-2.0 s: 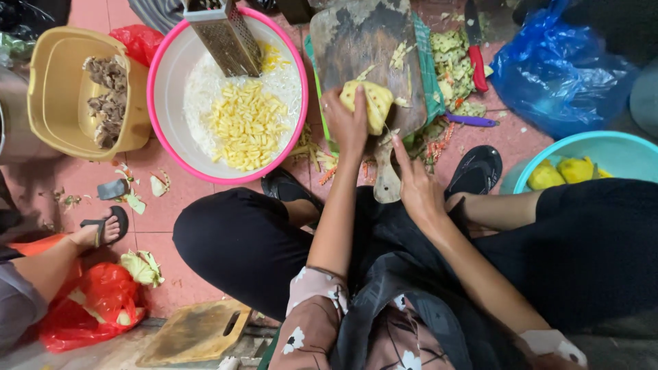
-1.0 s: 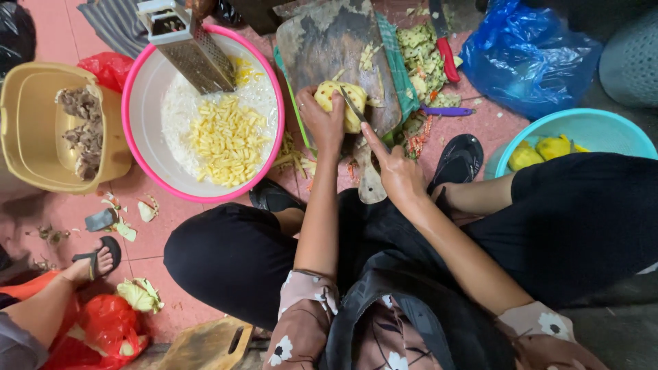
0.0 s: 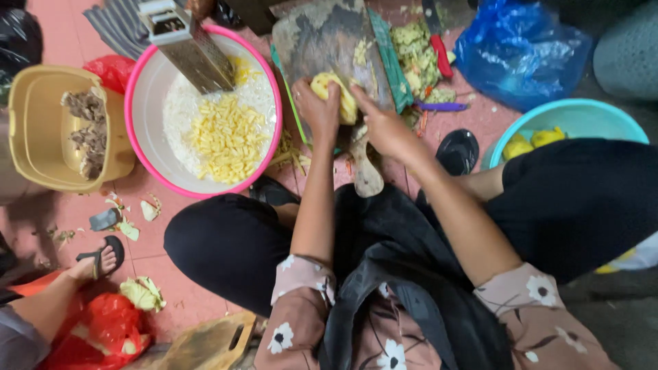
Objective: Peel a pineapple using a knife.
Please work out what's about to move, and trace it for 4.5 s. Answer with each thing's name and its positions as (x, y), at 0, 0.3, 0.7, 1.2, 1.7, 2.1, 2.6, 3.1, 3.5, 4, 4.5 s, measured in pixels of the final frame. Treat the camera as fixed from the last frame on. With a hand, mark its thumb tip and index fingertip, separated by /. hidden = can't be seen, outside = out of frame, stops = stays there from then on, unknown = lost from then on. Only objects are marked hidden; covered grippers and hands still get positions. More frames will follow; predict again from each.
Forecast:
peeled pineapple: (335, 97) (337, 97) (336, 98) (335, 98) (333, 98) (335, 107) (330, 108) (329, 108) (328, 108) (334, 107) (335, 107)
yellow-handled knife: (363, 104) (375, 112) (370, 115) (366, 113) (361, 104) (366, 110) (351, 118) stops
left hand: (334, 85)/(314, 82) (335, 87)/(315, 84) (335, 86)/(315, 84) (334, 88)/(314, 84) (333, 87)/(313, 84) (331, 104)/(311, 98) stops
right hand: (367, 118)/(351, 85) (377, 121)/(369, 85) (370, 123)/(362, 90) (366, 119)/(358, 86) (359, 103)/(351, 71) (360, 116)/(354, 73) (354, 127)/(345, 91) (352, 124)/(343, 88) (347, 110)/(347, 80) (361, 129)/(346, 99) (364, 138)/(339, 104)

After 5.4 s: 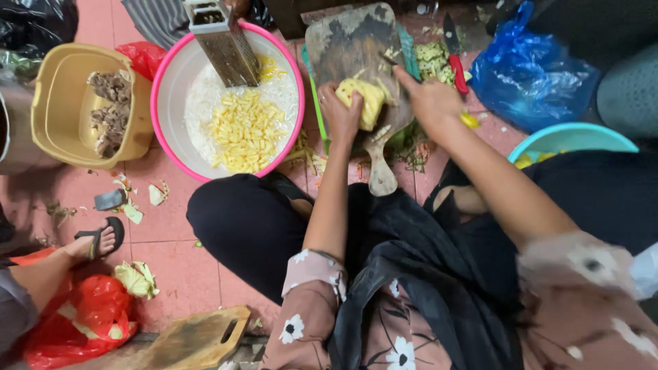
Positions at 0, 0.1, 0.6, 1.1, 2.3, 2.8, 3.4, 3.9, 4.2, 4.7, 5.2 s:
yellow-handled knife: (409, 78) (413, 78) (380, 118) (379, 120) (407, 83) (392, 110) (389, 105) (406, 117) (409, 116) (430, 115) (359, 81)
left hand: (355, 93)/(337, 87) (356, 96)/(337, 90) (355, 103)/(336, 95) (355, 102)/(335, 95) (355, 95)/(336, 88) (358, 93)/(339, 86) (359, 94)/(339, 88) (357, 94)/(338, 88) (357, 97)/(338, 90) (356, 104)/(338, 94) (351, 108)/(338, 92)
right hand: (423, 91)/(399, 66) (429, 105)/(410, 69) (397, 143)/(379, 113) (403, 160)/(381, 120) (422, 109)/(404, 63) (410, 135)/(390, 102) (411, 126)/(385, 104) (415, 125)/(397, 97) (412, 117)/(398, 94) (429, 113)/(427, 76) (357, 100)/(358, 87)

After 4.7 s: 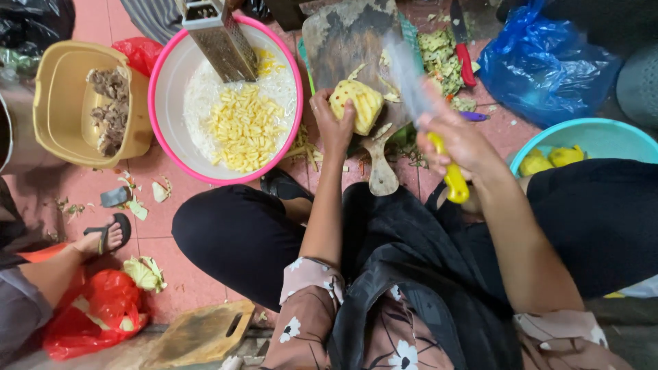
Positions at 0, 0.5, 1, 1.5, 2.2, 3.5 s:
yellow-handled knife: (426, 119) (356, 78) (402, 101) (381, 143) (376, 127) (369, 120)
left hand: (352, 103)/(333, 93) (346, 107)/(333, 91) (341, 114)/(324, 100) (343, 111)/(323, 99) stops
right hand: (423, 118)/(422, 78) (353, 98)/(355, 84) (400, 110)/(410, 75) (386, 162)/(376, 135) (388, 157)/(378, 119) (386, 152)/(370, 114)

